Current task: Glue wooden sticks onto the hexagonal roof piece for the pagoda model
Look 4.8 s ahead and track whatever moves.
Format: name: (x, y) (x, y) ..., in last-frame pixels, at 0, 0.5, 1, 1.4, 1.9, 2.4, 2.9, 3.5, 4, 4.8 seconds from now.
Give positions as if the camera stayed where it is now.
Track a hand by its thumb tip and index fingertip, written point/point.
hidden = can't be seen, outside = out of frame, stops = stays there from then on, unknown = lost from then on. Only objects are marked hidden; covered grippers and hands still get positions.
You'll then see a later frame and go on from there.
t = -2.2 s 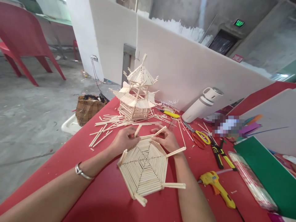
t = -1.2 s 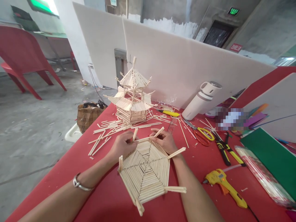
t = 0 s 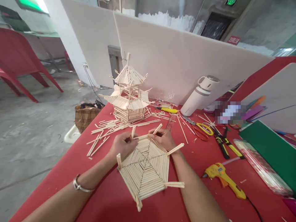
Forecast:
yellow hot glue gun: (222, 176) (222, 176) (222, 176) (222, 176) (222, 176) (222, 176) (222, 176) (222, 168) (174, 116) (160, 118)
left hand: (138, 140)/(137, 139) (138, 138)/(137, 137) (137, 140)/(136, 138) (136, 140)/(136, 139) (137, 139)/(136, 139) (137, 139)/(136, 140) (139, 139)/(137, 139) (136, 140)/(137, 141) (135, 138)/(132, 145) (135, 139)/(137, 144)
right hand: (149, 136)/(149, 133) (149, 135)/(149, 133) (149, 135)/(149, 134) (149, 135)/(149, 134) (149, 136)/(149, 134) (155, 137)/(153, 128) (217, 163)/(214, 157) (225, 176)/(224, 172) (174, 124)/(180, 121) (165, 121)/(165, 118)

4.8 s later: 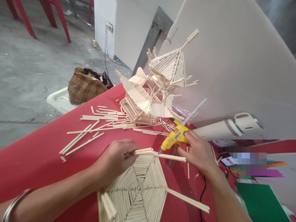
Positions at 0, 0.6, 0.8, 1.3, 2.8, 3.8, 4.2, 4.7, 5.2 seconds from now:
yellow hot glue gun: (176, 136) (175, 136) (175, 136) (175, 136) (191, 146) (188, 138) (187, 139) (176, 138) (157, 133)
short wooden stick: (146, 153) (147, 153) (146, 154) (147, 154) (149, 153) (151, 152) (153, 150) (147, 133) (145, 131)
left hand: (138, 153)/(137, 161) (134, 153)/(133, 161) (134, 153)/(133, 161) (133, 154)/(135, 160) (137, 152)/(129, 159) (141, 156)/(139, 158) (138, 161)/(140, 159) (140, 140)/(135, 141) unknown
right hand: (181, 144)/(182, 139) (181, 143)/(182, 139) (182, 143)/(183, 140) (182, 142)/(183, 140) (186, 153)/(193, 151) (182, 144)/(189, 141) (181, 145)/(188, 144) (173, 144)/(178, 140) (158, 144)/(160, 133)

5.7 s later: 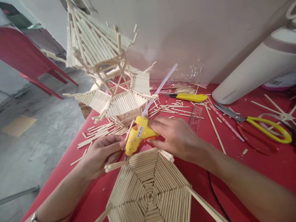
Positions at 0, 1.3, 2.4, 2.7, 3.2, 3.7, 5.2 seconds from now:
yellow hot glue gun: (140, 133) (239, 164) (234, 187) stops
short wooden stick: (129, 132) (136, 137) (137, 155) (139, 155) (142, 155) stops
left hand: (125, 143)/(126, 144) (130, 148)/(129, 150) (132, 160)/(125, 160) (134, 159)/(128, 160) (135, 160)/(130, 161) (137, 156)/(131, 160) (137, 157)/(132, 161)
right hand: (149, 139)/(147, 129) (228, 177)/(244, 181) (143, 153)/(149, 154) (145, 156)/(149, 154) (149, 157)/(153, 154) (149, 156)/(152, 155) (146, 153)/(152, 156)

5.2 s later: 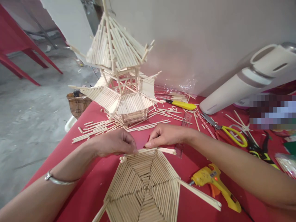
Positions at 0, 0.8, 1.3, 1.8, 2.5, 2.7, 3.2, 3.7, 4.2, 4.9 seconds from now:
left hand: (138, 153)/(132, 157) (136, 155)/(131, 157) (136, 155)/(132, 158) (139, 154)/(133, 158) (137, 155)/(133, 158) (137, 155)/(133, 158) (138, 152)/(127, 157) (139, 148)/(135, 154) (133, 142)/(127, 145) (108, 173)/(106, 163)
right hand: (148, 149)/(151, 152) (148, 152)/(150, 152) (149, 153)/(149, 153) (150, 153)/(150, 152) (148, 151)/(150, 153) (149, 152)/(151, 154) (147, 150)/(153, 154) (144, 146)/(145, 148) (179, 150)/(173, 148) outside

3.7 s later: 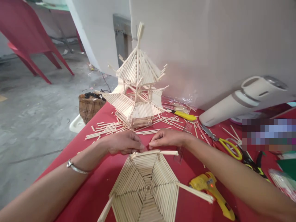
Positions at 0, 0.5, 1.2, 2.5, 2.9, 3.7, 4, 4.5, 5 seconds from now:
hexagonal wooden stick panel with posts: (147, 187) (147, 187) (147, 187) (147, 187) (145, 189) (145, 190) (141, 179) (142, 181) (140, 184)
short wooden stick: (147, 152) (147, 152) (147, 152) (147, 152) (147, 153) (147, 154) (144, 147) (146, 148) (146, 151)
left hand: (145, 149)/(141, 154) (141, 143)/(134, 145) (119, 166)/(115, 159) (121, 167)/(121, 162) (122, 168)/(121, 163) (122, 168)/(120, 162) (122, 167)/(120, 159) (123, 170)/(121, 161) (122, 171)/(121, 160)
right hand: (150, 147)/(149, 150) (181, 150)/(176, 150) outside outside/(176, 208) (189, 220)/(176, 204) outside/(175, 213) outside outside outside

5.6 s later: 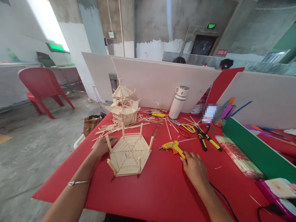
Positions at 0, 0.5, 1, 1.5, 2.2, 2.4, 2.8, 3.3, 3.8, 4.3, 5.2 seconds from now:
hexagonal wooden stick panel with posts: (130, 154) (130, 154) (129, 153) (131, 154) (140, 166) stops
yellow hot glue gun: (174, 147) (175, 149) (175, 165) (178, 148) stops
short wooden stick: (132, 134) (133, 134) (133, 134) (134, 136) (149, 145) stops
left hand: (119, 141)/(118, 140) (120, 141)/(119, 140) (119, 141)/(119, 139) (121, 141)/(121, 141) (133, 142)/(134, 144) (134, 136)/(135, 137) (131, 130)/(133, 133) (130, 131)/(132, 134) (129, 140)/(126, 146) (131, 146)/(128, 150) (129, 129)/(130, 132)
right hand: (184, 157)/(185, 154) (183, 161)/(185, 162) (179, 179)/(184, 178) (168, 153)/(162, 146) (168, 151)/(165, 148) (160, 132)/(159, 133) (143, 117)/(143, 118) (144, 120)/(145, 122) (135, 143)/(132, 144) (135, 144)/(133, 146) (140, 121)/(140, 124)

